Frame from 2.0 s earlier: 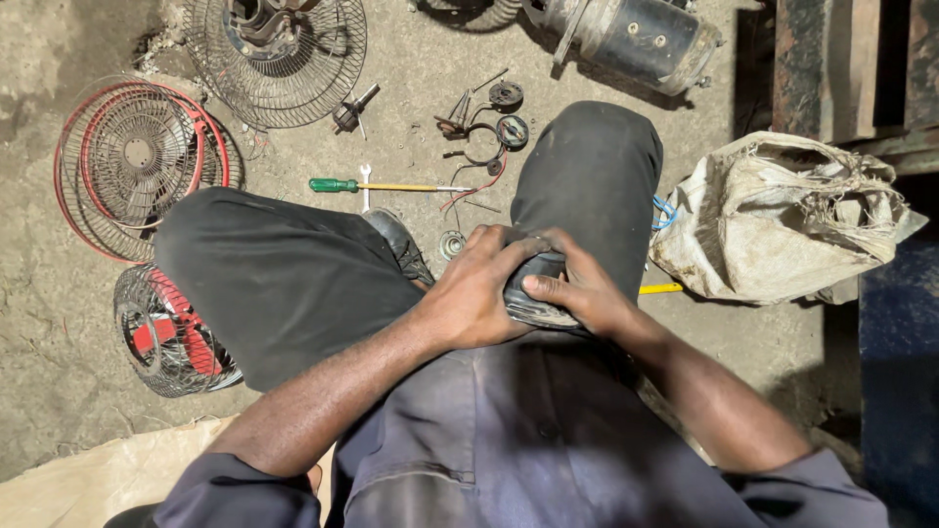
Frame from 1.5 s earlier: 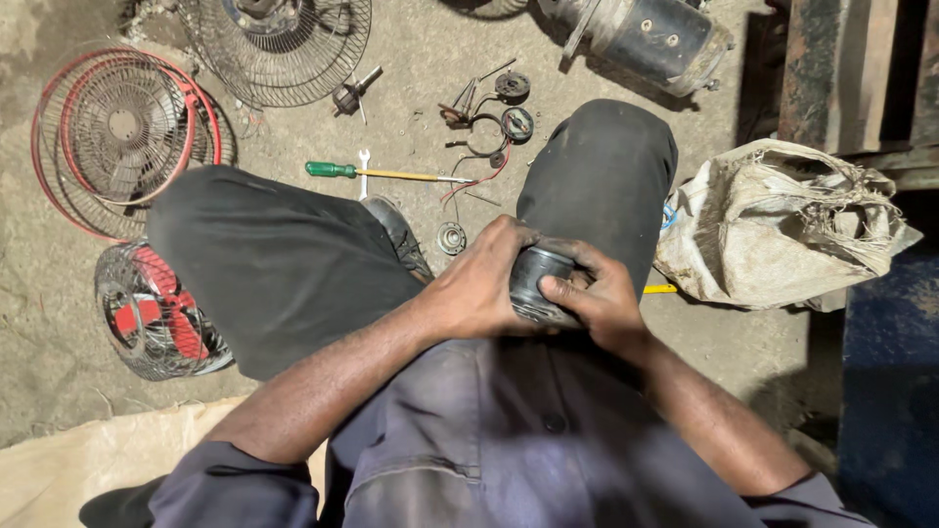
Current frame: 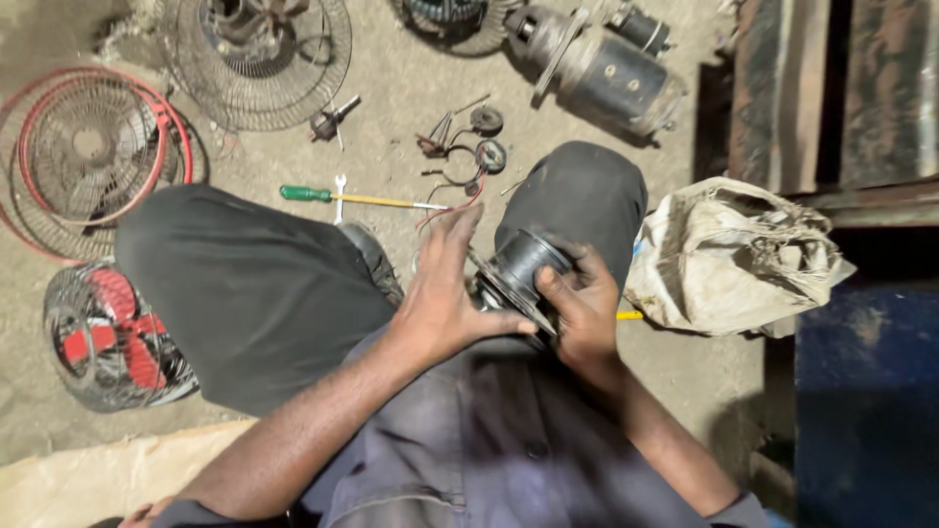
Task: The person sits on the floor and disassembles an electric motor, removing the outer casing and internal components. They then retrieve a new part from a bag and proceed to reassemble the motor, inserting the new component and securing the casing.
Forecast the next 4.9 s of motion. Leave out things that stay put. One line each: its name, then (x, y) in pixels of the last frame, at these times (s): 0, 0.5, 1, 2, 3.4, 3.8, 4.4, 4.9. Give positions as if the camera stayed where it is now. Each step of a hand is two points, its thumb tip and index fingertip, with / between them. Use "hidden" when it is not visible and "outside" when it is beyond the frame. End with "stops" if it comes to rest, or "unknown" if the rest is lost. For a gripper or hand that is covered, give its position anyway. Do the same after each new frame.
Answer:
black cylindrical motor body with round flange: (524, 274) (499, 236) (489, 229) (463, 288) (488, 293) (475, 287) (488, 279) (465, 274)
round metal motor end cap: (552, 248) hidden hidden hidden hidden (509, 278) stops
left hand: (531, 332)/(474, 198) (522, 294)/(448, 140) (503, 280)/(428, 155) (475, 362)/(411, 213) (488, 370)/(434, 221) (480, 366)/(428, 212) (448, 290)/(445, 253) (427, 251)/(431, 246)
right hand: (545, 269)/(545, 239) (536, 214)/(516, 189) (526, 168)/(494, 200) (486, 274)/(480, 252) (517, 239)/(497, 261) (523, 258)/(486, 249) (538, 277)/(518, 235) (476, 312)/(506, 246)

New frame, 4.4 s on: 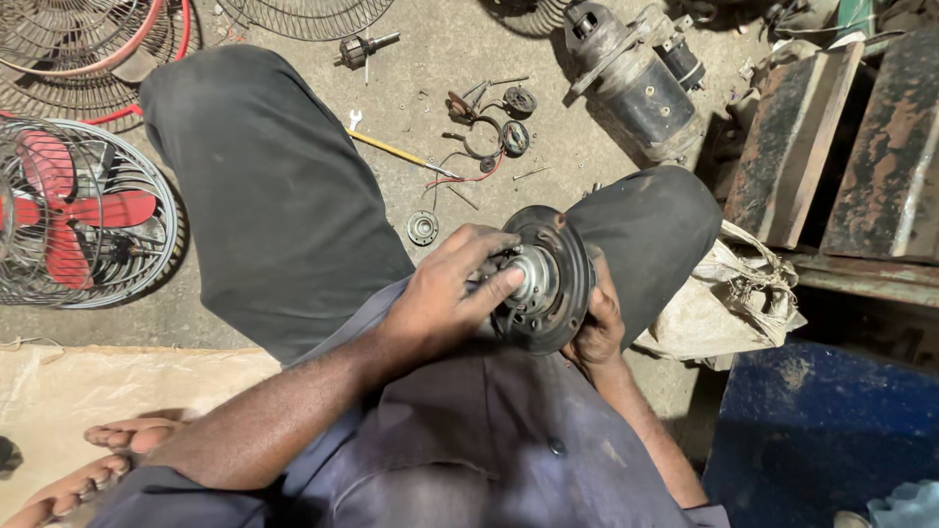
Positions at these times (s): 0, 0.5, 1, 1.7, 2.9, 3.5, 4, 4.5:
black cylindrical motor body with round flange: (544, 279) (525, 268) (518, 265) (610, 172) (534, 225) (592, 204) (595, 207) (582, 216)
round metal motor end cap: (568, 281) (569, 279) (555, 278) (641, 182) (561, 227) (615, 216) (615, 219) (602, 215)
left hand: (513, 280)/(509, 242) (481, 235)/(482, 230) (475, 232)/(476, 227) (565, 108)/(557, 131) (506, 188)/(502, 207) (461, 151)/(462, 144) (505, 129)/(498, 128) (553, 221)/(539, 193)
right hand: (598, 289)/(569, 244) (532, 308)/(571, 251) (530, 297)/(554, 247) (633, 188)/(643, 156) (562, 228)/(557, 212) (618, 210)/(613, 207) (617, 213)/(613, 207) (620, 200)/(596, 191)

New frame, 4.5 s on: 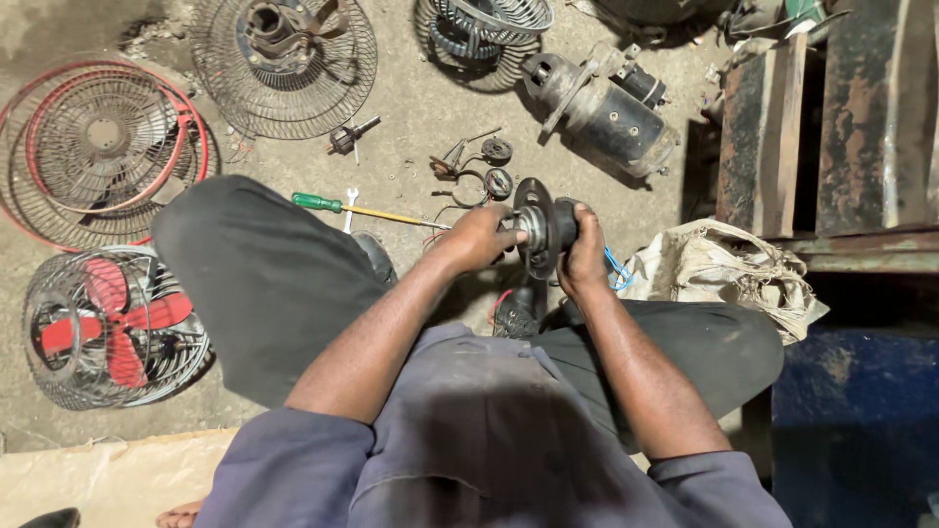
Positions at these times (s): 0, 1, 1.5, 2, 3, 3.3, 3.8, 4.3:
black cylindrical motor body with round flange: (541, 227) (544, 226) (407, 135) (449, 186) (439, 226) stops
round metal motor end cap: (571, 223) (601, 223) (617, 222) (564, 186) (537, 192) (537, 200) (520, 201) (518, 213)
left hand: (524, 239)/(509, 216) (516, 220)/(510, 207) (347, 131)/(358, 130) (425, 161)/(414, 174) (502, 168)/(494, 165) (513, 193)/(511, 182) (515, 186)/(512, 174) (523, 189)/(525, 188)
right hand: (582, 206)/(560, 202) (599, 202)/(556, 198) (664, 187)/(620, 194) (596, 158)/(556, 163) (553, 170)/(532, 177) (556, 178)/(529, 178) (531, 210)/(519, 174) (524, 193)/(523, 184)

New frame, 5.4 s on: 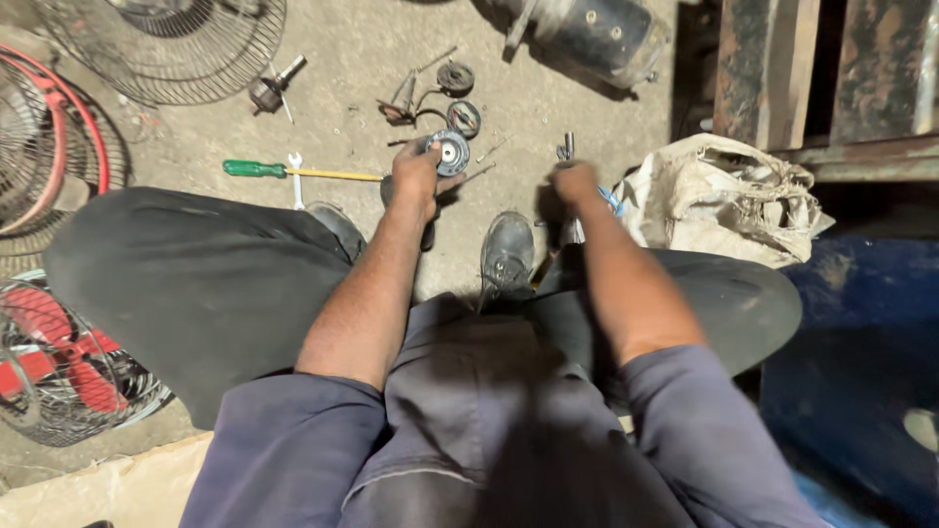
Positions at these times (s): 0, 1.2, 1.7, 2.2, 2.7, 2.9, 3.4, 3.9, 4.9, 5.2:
round metal motor end cap: (448, 153) hidden (421, 209) (505, 211) (475, 212) (471, 217) (472, 213) (475, 209) (480, 204) (486, 207)
long screwdriver with green handle and yellow shaft: (314, 172) (318, 169) (423, 196) (614, 330) (566, 339) (568, 330) (568, 344) (565, 347) (559, 360) (568, 362)
left hand: (440, 141)/(442, 136) (343, 183)/(336, 158) (430, 149)/(421, 144) (475, 186)/(488, 170) (453, 181)/(474, 158) (451, 172)/(486, 161) (453, 171)/(492, 161) (456, 171)/(494, 162) (476, 181)/(497, 171) (482, 188)/(504, 174)
right hand: (552, 174)/(556, 177) (486, 177)/(478, 169) (455, 237)/(452, 191) (620, 344)/(621, 307) (612, 371)/(618, 339) (612, 372)/(614, 347) (612, 382)/(598, 368) (606, 382)/(590, 367) (591, 379)/(583, 352) (602, 386)/(588, 372)

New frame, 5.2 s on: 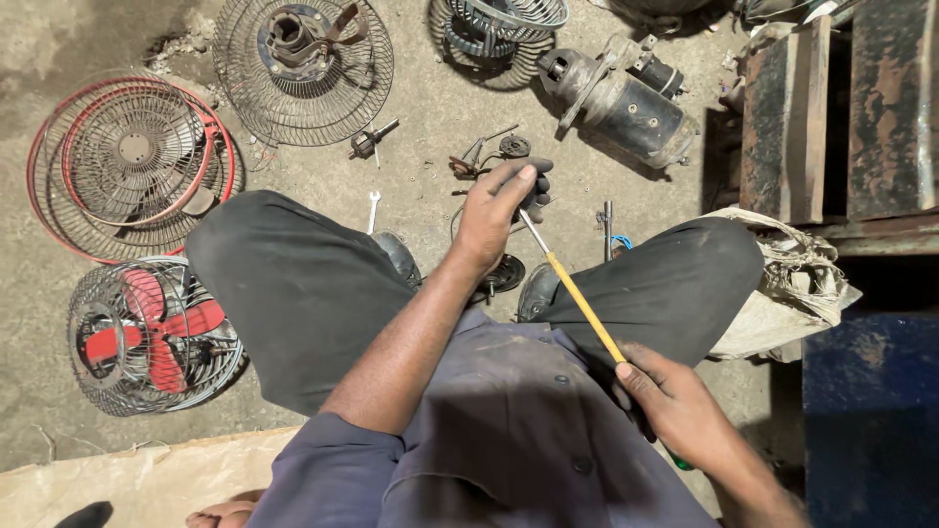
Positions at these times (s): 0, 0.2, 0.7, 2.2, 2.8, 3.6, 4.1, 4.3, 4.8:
round metal motor end cap: (528, 195) (529, 198) (528, 200) (485, 149) (519, 176) (433, 197) (433, 204) stops
long screwdriver with green handle and yellow shaft: (593, 320) (595, 324) (589, 326) (674, 272) (785, 261) (758, 204) (566, 229) stops
left hand: (528, 174)/(546, 171) (533, 171)/(546, 180) (518, 159)/(532, 180) (481, 118)/(487, 134) (512, 185)/(497, 190) (404, 177)/(419, 183) (419, 175)/(404, 170) (398, 173)/(385, 168) (318, 50)/(329, 50)
right hand: (622, 371)/(608, 365) (622, 373)/(611, 369) (615, 374)/(607, 356) (680, 310)/(674, 301) (745, 300)/(733, 289) (733, 244)/(720, 240) (689, 296)/(697, 294) (641, 310)/(642, 307) (752, 251)/(758, 253)

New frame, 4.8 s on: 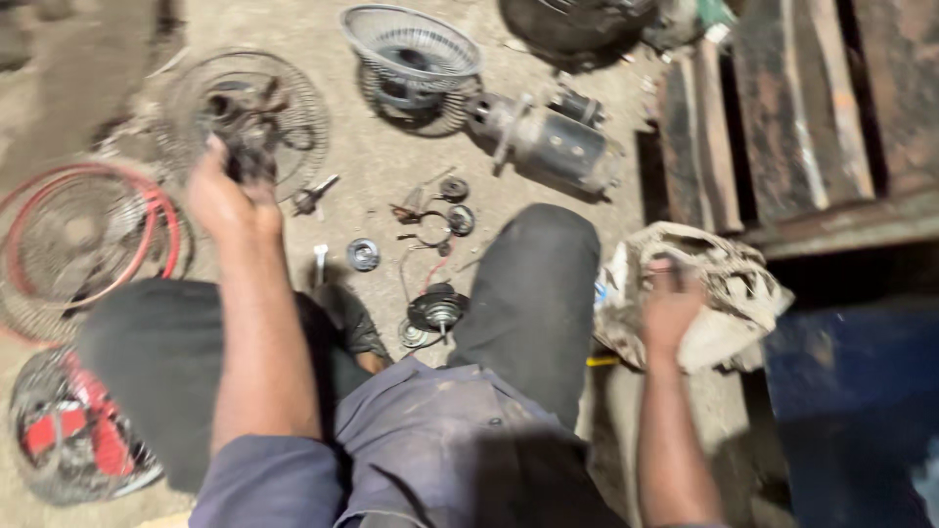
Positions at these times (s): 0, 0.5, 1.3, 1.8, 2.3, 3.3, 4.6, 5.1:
rusty metal drawer with a blue and white bag inside: (814, 103) (814, 103) (814, 103) (814, 103) (814, 103) (760, 88) (589, 166) (624, 122)
left hand: (211, 138)/(223, 135) (16, 322)/(26, 322) (191, 372)/(188, 374) (243, 395)/(245, 393) (147, 184)/(136, 165) (782, 115)/(773, 116) (416, 194)/(422, 201) (449, 146)/(456, 151)
right hand: (660, 262)/(669, 263) (448, 333)/(453, 322) (369, 345)/(373, 338) (379, 270)/(385, 264) outside outside outside unknown

